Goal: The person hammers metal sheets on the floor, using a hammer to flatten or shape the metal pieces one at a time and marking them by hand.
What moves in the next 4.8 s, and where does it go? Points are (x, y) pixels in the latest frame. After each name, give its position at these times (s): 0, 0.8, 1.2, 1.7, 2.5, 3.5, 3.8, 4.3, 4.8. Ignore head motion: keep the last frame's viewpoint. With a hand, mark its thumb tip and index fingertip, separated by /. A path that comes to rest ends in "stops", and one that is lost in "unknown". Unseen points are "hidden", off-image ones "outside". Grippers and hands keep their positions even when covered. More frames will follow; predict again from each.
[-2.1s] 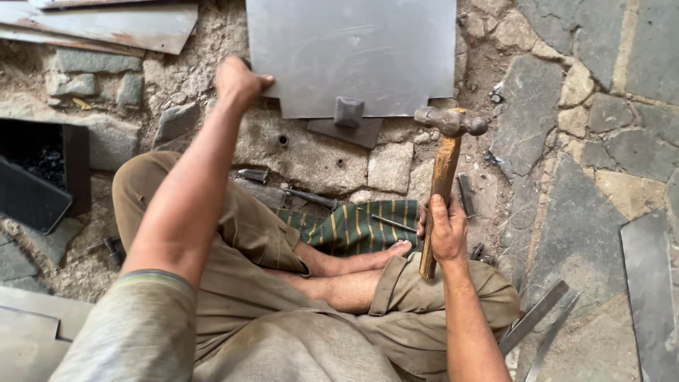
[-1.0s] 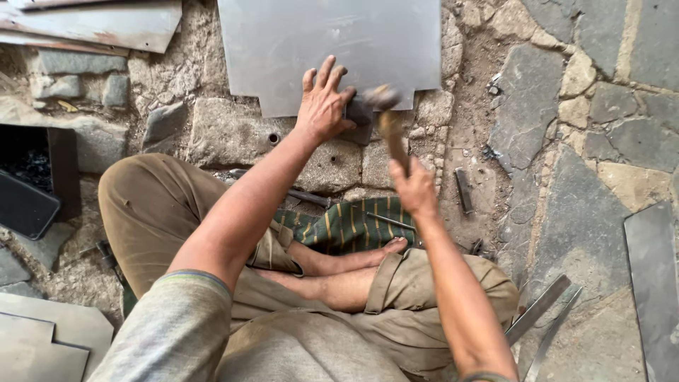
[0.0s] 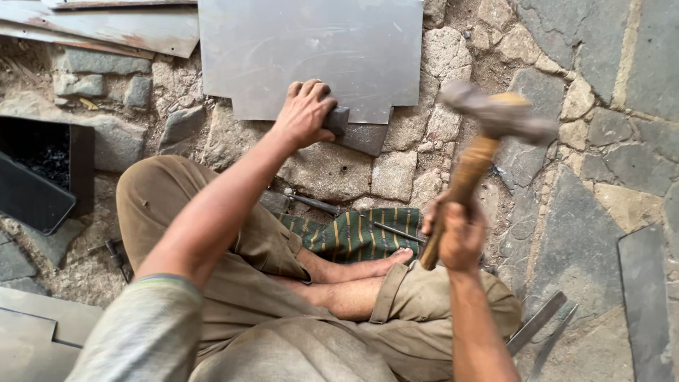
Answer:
ball-peen hammer with wooden handle: (469, 170) (384, 153) (442, 172) (393, 146) (439, 168) (399, 268) (363, 281) stops
gray metal sheet with notched corners: (311, 51) (285, 54) (272, 49) (275, 37) (235, 46) (244, 52) (244, 81) (318, 28) (354, 48)
small dark square metal block: (336, 120) (347, 114) (309, 112) (357, 110) (336, 123) (304, 253) stops
left hand: (327, 135)/(329, 97) (348, 135)/(345, 95) (309, 136)/(308, 98) (355, 131)/(361, 94) (334, 145)/(335, 112) (282, 151)/(263, 140) (239, 131)/(232, 129) (278, 96)/(239, 66) (314, 117)/(293, 110)
right hand: (455, 209)/(440, 202) (394, 165)/(391, 169) (436, 191)/(426, 193) (392, 166)/(399, 168) (428, 197)/(419, 189) (396, 248)/(390, 268) (373, 201)/(386, 176) (399, 95)/(395, 103) (375, 217)/(398, 210)

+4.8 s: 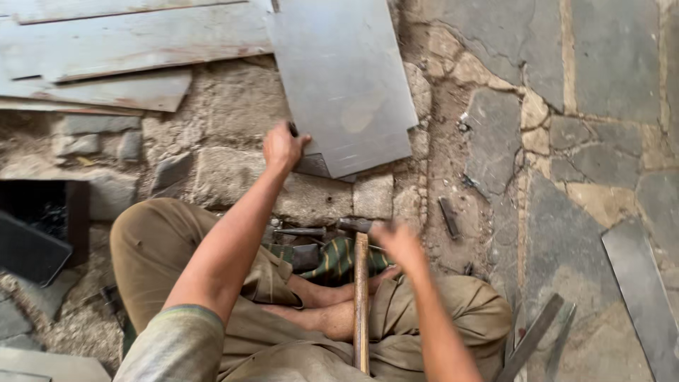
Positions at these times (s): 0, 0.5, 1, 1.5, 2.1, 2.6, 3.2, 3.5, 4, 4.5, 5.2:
ball-peen hammer with wooden handle: (362, 286) (387, 277) (378, 275) (413, 222) (384, 163) (387, 191) (384, 247) (383, 247) (392, 265) (391, 235) (362, 162)
gray metal sheet with notched corners: (342, 74) (354, 93) (354, 93) (354, 93) (347, 83) (351, 76) (350, 71) (339, 75) stops
small dark square metal block: (304, 257) (304, 257) (315, 254) (316, 145) (324, 135) (331, 159) (334, 188) stops
dark steel punch: (300, 231) (300, 231) (300, 231) (300, 231) (300, 231) (300, 231) (300, 231) (300, 231) (284, 162) (294, 116) (309, 121)
left hand: (310, 137)/(290, 133) (304, 223)/(300, 206) (309, 244)/(320, 239) (318, 165)/(310, 134) (332, 157)/(323, 127) (335, 184)/(329, 153) (301, 82)/(280, 76) (278, 131)/(278, 121) (295, 176)/(290, 175) (300, 116)/(286, 106) (319, 126)/(307, 112)
right hand: (372, 226)/(394, 221) (375, 255)/(368, 263) (368, 251)/(364, 249) (400, 232)/(403, 222) (376, 170)/(382, 166) (380, 191)/(387, 193) (383, 218)/(371, 234) (381, 217)/(371, 231) (389, 236)/(378, 247) (392, 226)/(382, 232) (360, 171)/(361, 175)

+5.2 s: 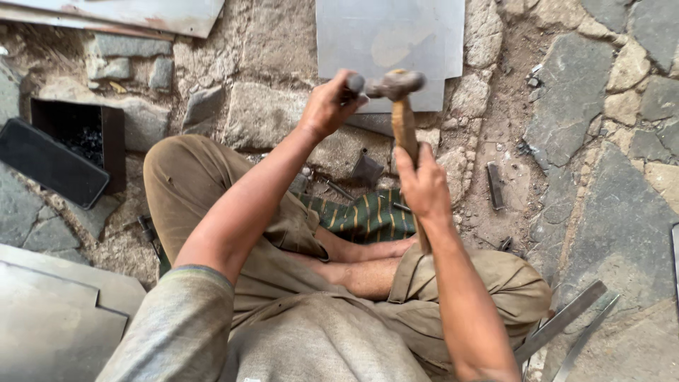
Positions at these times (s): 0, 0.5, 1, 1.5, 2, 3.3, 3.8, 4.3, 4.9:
ball-peen hammer with wooden handle: (407, 149) (431, 248) (433, 234) (449, 211) (414, 153) (372, 254) (372, 254) (428, 147) (390, 122)
gray metal sheet with notched corners: (390, 32) (376, 42) (348, 38) (348, 38) (348, 38) outside (415, 25) (396, 7) outside
dark steel punch: (350, 90) (284, 62) (341, 96) (344, 93) (360, 99) (261, 82) (314, 69) (313, 54) (331, 58)
left hand: (361, 96)/(349, 78) (302, 74)/(294, 75) (350, 90)/(337, 86) (357, 93)/(344, 80) (365, 107)/(367, 91) (285, 78)/(282, 84) (333, 71)/(319, 75) (335, 65)/(317, 58) (341, 65)/(314, 56)
right hand: (402, 156)/(403, 159) (442, 225)/(423, 234) (439, 221)/(420, 228) (451, 207)/(433, 209) (405, 159)/(406, 166) (581, 89)/(583, 73) (375, 227)/(386, 216) (425, 177)/(442, 146) (400, 133)/(408, 105)

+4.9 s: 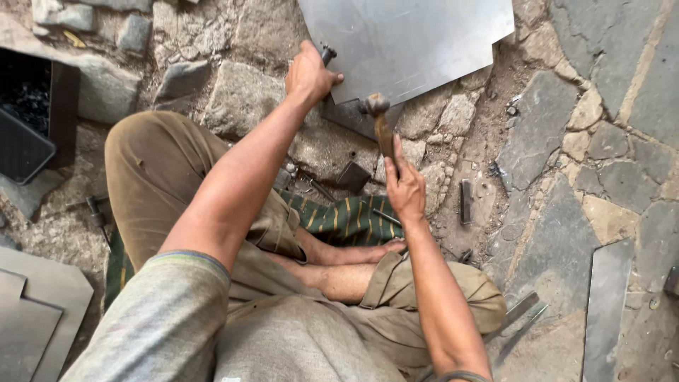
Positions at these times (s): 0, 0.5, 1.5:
ball-peen hammer with wooden handle: (387, 152) (379, 142) (441, 176)
gray metal sheet with notched corners: (405, 21) (403, 23) (443, 67)
dark steel punch: (324, 59) (324, 61) (375, 128)
left hand: (339, 74)/(311, 57) (339, 77)/(311, 58) (380, 131)/(375, 128)
right hand: (389, 159)/(401, 135) (381, 154)/(394, 129) (431, 186)/(450, 162)

